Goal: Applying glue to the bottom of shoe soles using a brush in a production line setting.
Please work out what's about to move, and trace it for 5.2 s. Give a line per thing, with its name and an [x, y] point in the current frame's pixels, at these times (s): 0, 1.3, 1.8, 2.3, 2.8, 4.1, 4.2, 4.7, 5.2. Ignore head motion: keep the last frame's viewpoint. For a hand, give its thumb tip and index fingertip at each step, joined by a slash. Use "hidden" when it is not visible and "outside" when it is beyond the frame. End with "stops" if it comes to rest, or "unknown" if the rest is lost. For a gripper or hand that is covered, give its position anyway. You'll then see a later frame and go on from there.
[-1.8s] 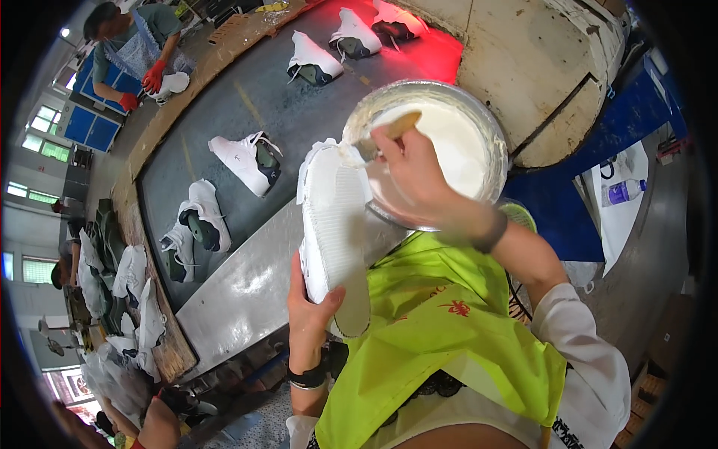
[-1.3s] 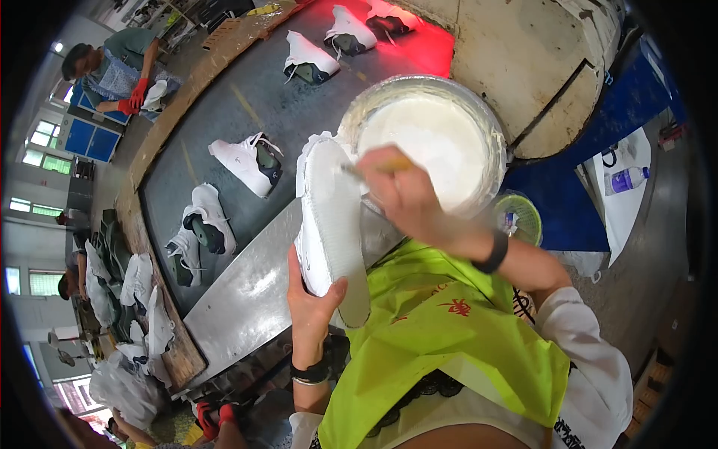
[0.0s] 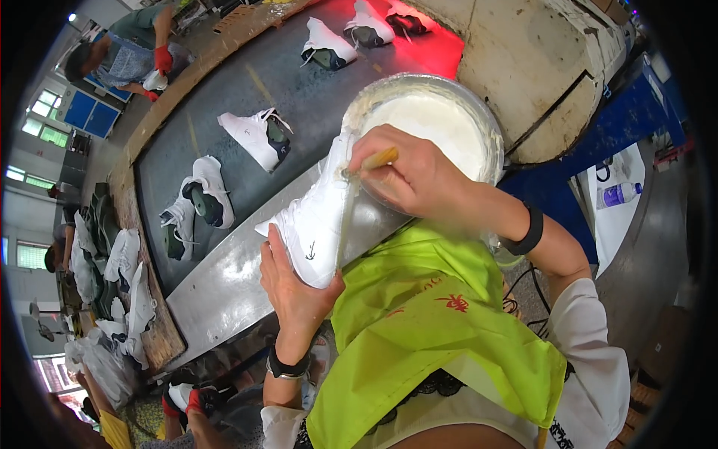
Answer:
wooden-handled glue brush: [370, 163] [378, 159] [433, 123] [437, 125] [435, 126] [399, 141] [412, 134] [418, 117] [333, 180]
white and green sneaker: [317, 219] [295, 136] [285, 51] [295, 53] stops
white and green sneaker: [257, 137] [257, 137] [257, 137] [257, 137] [275, 114] [292, 220] [293, 218] [288, 224] [324, 243]
left hand: [330, 273]/[272, 225] [284, 191]/[282, 176] [317, 68]/[277, 76] [272, 181]/[236, 168] [281, 134]/[274, 127] [309, 234]/[272, 222] [311, 231]/[269, 222] [303, 242]/[271, 232] [332, 283]/[301, 250]
right hand: [371, 167]/[366, 159] [372, 174]/[367, 160] [436, 124]/[431, 121] [441, 124]/[434, 120] [438, 126]/[432, 121] [404, 144]/[408, 142] [409, 136]/[413, 135] [414, 123]/[412, 120] [332, 182]/[327, 179]

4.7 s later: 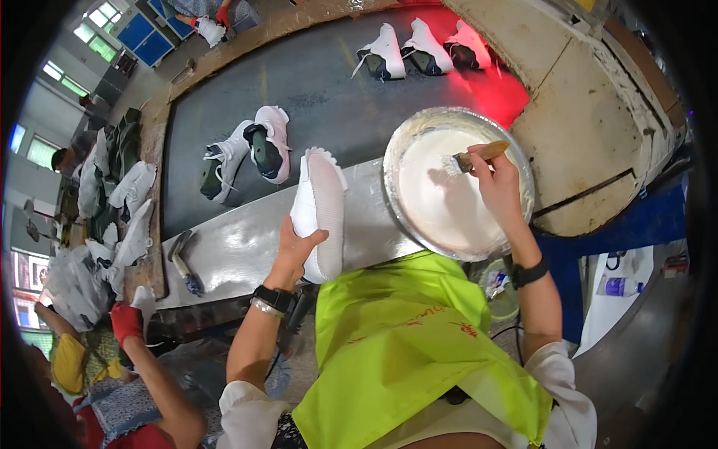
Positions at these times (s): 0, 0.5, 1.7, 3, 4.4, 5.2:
wooden-handled glue brush: [476, 156] [387, 190] [346, 177] [455, 173] [350, 193] [360, 198]
white and green sneaker: [320, 213] [353, 245] [335, 249] [339, 244] [357, 259] [355, 255]
left hand: [327, 235]/[297, 214] [347, 285]/[324, 243] [342, 285]/[321, 251] [339, 287]/[324, 252] [361, 286]/[326, 248] [357, 288]/[325, 250]
right hand: [471, 161]/[469, 157] [386, 191]/[381, 186] [352, 186]/[348, 180] [452, 173]/[452, 170] [356, 194]/[350, 188] [361, 211]/[358, 204]

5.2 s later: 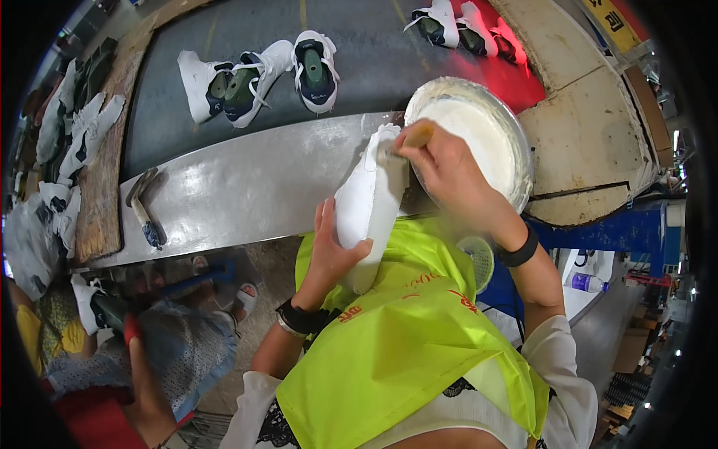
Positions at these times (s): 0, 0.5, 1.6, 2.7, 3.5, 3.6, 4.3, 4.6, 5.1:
wooden-handled glue brush: [406, 143] [423, 118] [531, 150] [546, 172] [531, 194] [533, 195] [540, 217] [499, 167] [483, 144]
white and green sneaker: [371, 205] [357, 196] [437, 28] stops
white and green sneaker: [315, 71] [315, 71] [315, 71] [361, 62] [286, 137] [288, 134] [344, 166] [305, 190] [387, 190]
left hand: [368, 243]/[331, 198] [348, 245]/[325, 198] [368, 56]/[340, 29] [338, 60]/[310, 46] [278, 177]/[251, 110] [277, 175]/[248, 110] [275, 179]/[314, 138] [282, 219]/[263, 188] [364, 232]/[361, 211]
right hand: [405, 156]/[402, 149] [425, 130]/[420, 123] [530, 150]/[525, 144] [546, 173]/[540, 165] [541, 196]/[533, 184] [541, 196]/[534, 184] [547, 212]/[537, 202] [499, 167]/[495, 162] [478, 145]/[475, 145]

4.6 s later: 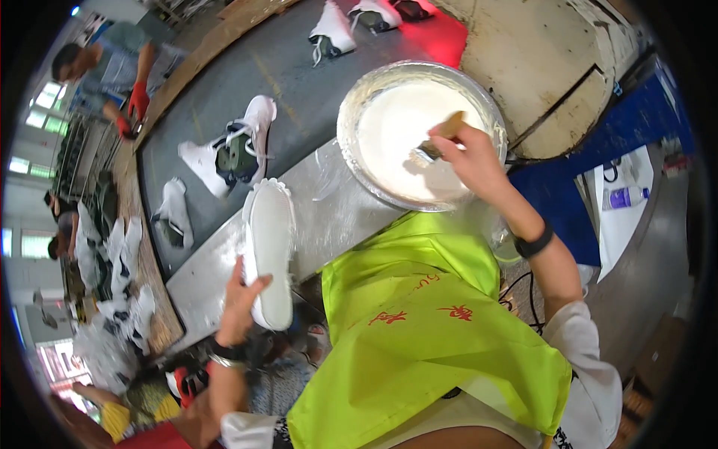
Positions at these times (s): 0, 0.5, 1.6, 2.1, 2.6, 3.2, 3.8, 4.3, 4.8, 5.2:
wooden-handled glue brush: [439, 138] [417, 120] [345, 128] [321, 155] [370, 190] [260, 140] [297, 170] [318, 135] [325, 113] [384, 107]
white and green sneaker: [269, 251] [336, 223] [351, 222] [344, 232] [333, 226] [280, 236] [240, 231] [265, 234] [268, 233] [253, 131]
left hand: [269, 278]/[253, 256] [337, 263]/[337, 241] [363, 260]/[340, 223] [358, 261]/[338, 224] [346, 258]/[328, 228] [304, 261]/[249, 224] [286, 256]/[195, 249] [276, 277]/[270, 237] [262, 279]/[282, 254] [239, 173]/[255, 167]
right hand: [435, 139]/[433, 135] [410, 126]/[411, 125] [343, 134]/[345, 128] [319, 170]/[322, 163] [369, 195]/[369, 188] [276, 144]/[260, 136] [292, 151]/[278, 146] [315, 141]/[312, 131] [323, 121]/[313, 119] [371, 115]/[369, 100]

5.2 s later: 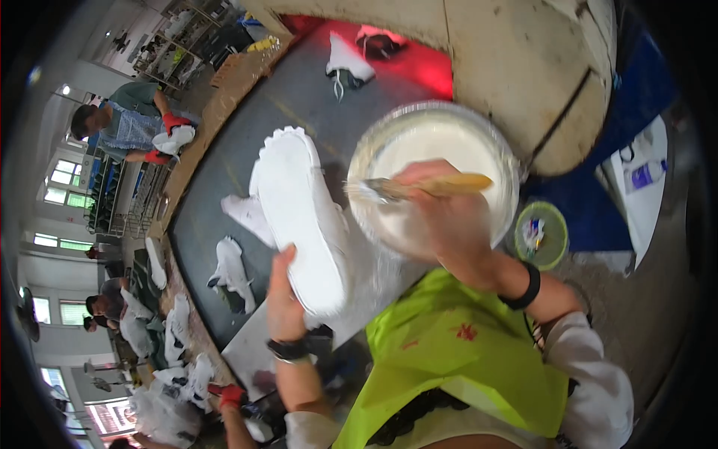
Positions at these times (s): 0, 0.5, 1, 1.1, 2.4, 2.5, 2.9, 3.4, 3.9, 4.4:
wooden-handled glue brush: [417, 187] [489, 150] [479, 153] [480, 156] [449, 176] [448, 180] [429, 187] [414, 187] [387, 187] [370, 247]
white and green sneaker: [301, 220] [326, 93] [331, 100] stops
white and green sneaker: [280, 252] [280, 252] [288, 155] [279, 163] [341, 326] [350, 337] [356, 314] [390, 295] [384, 302] [383, 318]
left hand: [293, 255]/[305, 244] [347, 94]/[312, 107] [335, 201]/[298, 167] [323, 194]/[279, 173] [318, 309]/[332, 290] [324, 312]/[334, 287] [322, 311]/[342, 283] [364, 282]/[380, 271] [354, 280]/[384, 263] [356, 286]/[381, 270]
right hand: [408, 197]/[404, 183] [493, 150]/[488, 143] [479, 156]/[472, 147] [481, 158]/[473, 149] [450, 171]/[444, 164] [448, 174]/[442, 168] [426, 187]/[434, 184] [409, 188]/[406, 183] [377, 190]/[388, 195] [364, 260]/[369, 255]

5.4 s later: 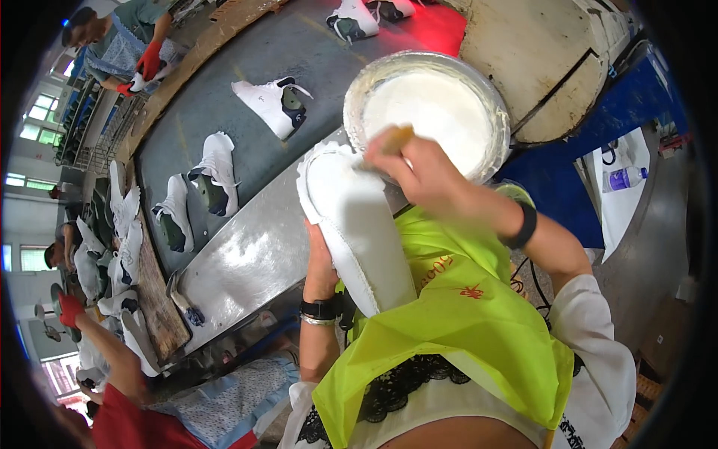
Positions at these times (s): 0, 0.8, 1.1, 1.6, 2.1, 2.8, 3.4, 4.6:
wooden-handled glue brush: [381, 149] [315, 147] [348, 180] [374, 178] [486, 101] [477, 92] [476, 118] [414, 111]
white and green sneaker: [355, 228] [311, 256] [312, 256] [315, 236] [306, 25] [319, 19] stops
white and green sneaker: [273, 106] [273, 106] [273, 106] [273, 106] [273, 106] [288, 53] [247, 123] [297, 219]
left hand: [308, 203]/[332, 181] [284, 254]/[298, 240] [284, 246]/[303, 224] [279, 223]/[302, 206] [288, 4]/[296, 19] [303, 102]/[300, 89] [261, 176]/[234, 155] [302, 249]/[301, 237]
right hand: [379, 162]/[374, 155] [310, 143]/[318, 156] [337, 173]/[347, 183] [373, 180]/[374, 172] [484, 103]/[478, 98] [480, 88]/[473, 87] [483, 114]/[471, 108] [414, 117]/[419, 117]

